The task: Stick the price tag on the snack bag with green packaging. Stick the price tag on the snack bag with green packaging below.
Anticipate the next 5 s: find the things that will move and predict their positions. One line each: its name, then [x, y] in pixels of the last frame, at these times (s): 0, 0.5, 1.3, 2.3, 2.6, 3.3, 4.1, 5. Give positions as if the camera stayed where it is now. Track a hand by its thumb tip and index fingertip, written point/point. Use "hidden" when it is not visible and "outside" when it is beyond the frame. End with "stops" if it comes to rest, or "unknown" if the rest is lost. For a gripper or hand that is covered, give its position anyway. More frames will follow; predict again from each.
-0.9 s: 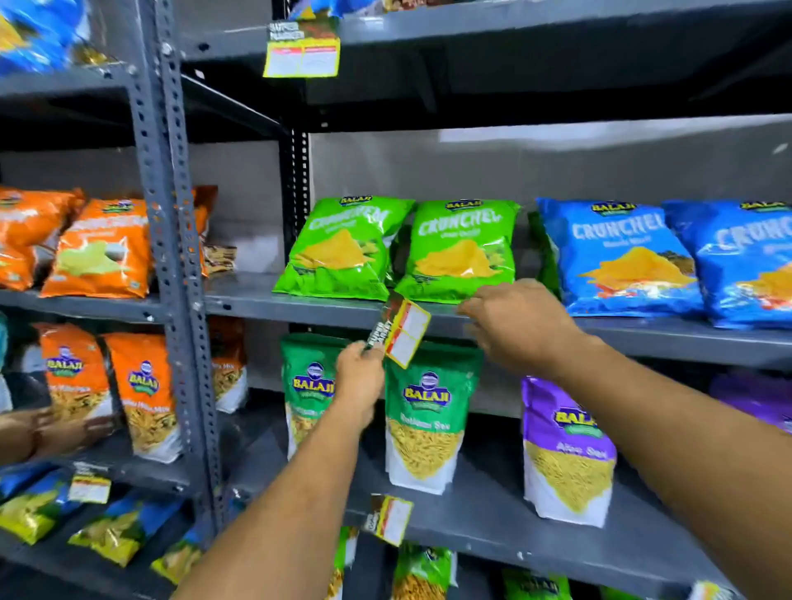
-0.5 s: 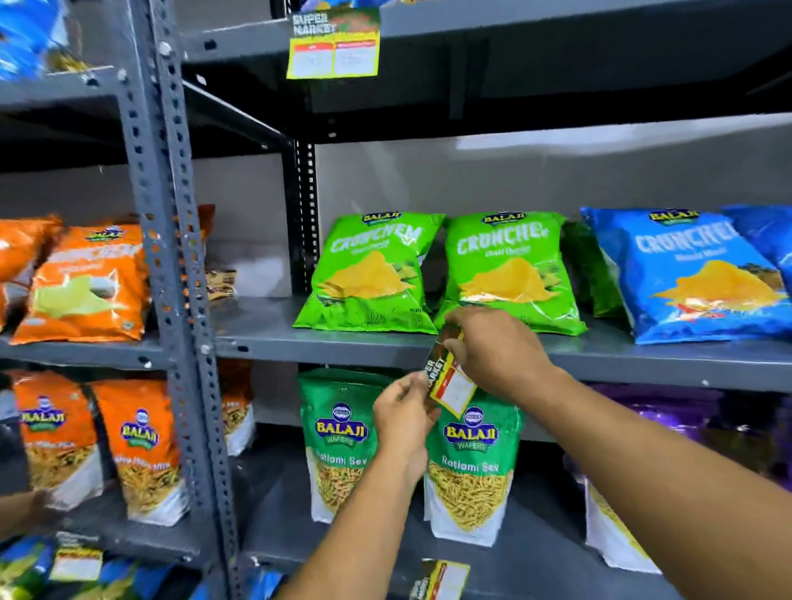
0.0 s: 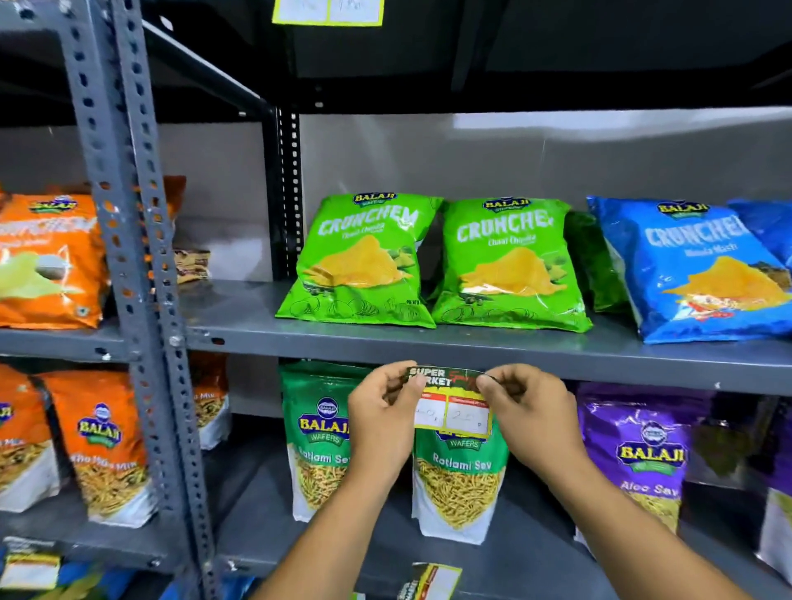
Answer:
yellow supermarket price tag: [449, 400] [456, 380] stops
yellow supermarket price tag: [431, 583] [431, 583] [431, 583] outside outside outside outside outside
left hand: [418, 378]/[419, 367] [422, 356]/[425, 355] [407, 391]/[372, 388] outside outside [403, 599]/outside [410, 594]/[386, 584] outside
right hand: [480, 376]/[484, 389] [485, 353]/[491, 368] [489, 412]/[511, 401] outside outside outside outside/[493, 593] outside

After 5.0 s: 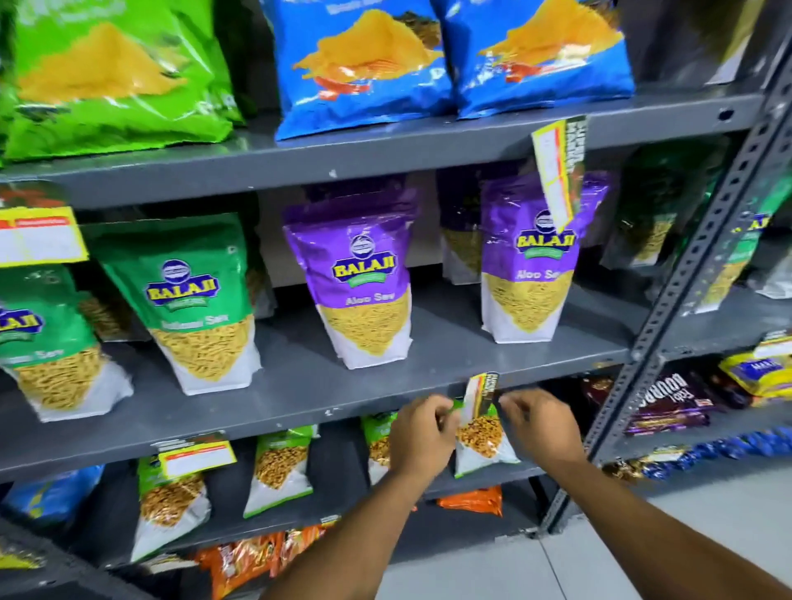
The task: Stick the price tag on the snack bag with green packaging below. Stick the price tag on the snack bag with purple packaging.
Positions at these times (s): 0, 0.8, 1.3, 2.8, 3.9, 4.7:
yellow supermarket price tag: [479, 397] [494, 410] [513, 409] [518, 391] stops
yellow supermarket price tag: [559, 169] [559, 169] [559, 169] [559, 169] [600, 178] [586, 182]
left hand: [455, 409]/[452, 408] [488, 377]/[488, 379] [489, 391]/[481, 400] [517, 339]/[498, 329] [604, 108]/[582, 118] [558, 143]/[539, 162]
right hand: [508, 408]/[511, 422] [503, 416]/[507, 420] [527, 394]/[525, 396] [553, 347]/[560, 338] [636, 176]/[631, 184] [622, 136]/[619, 157]

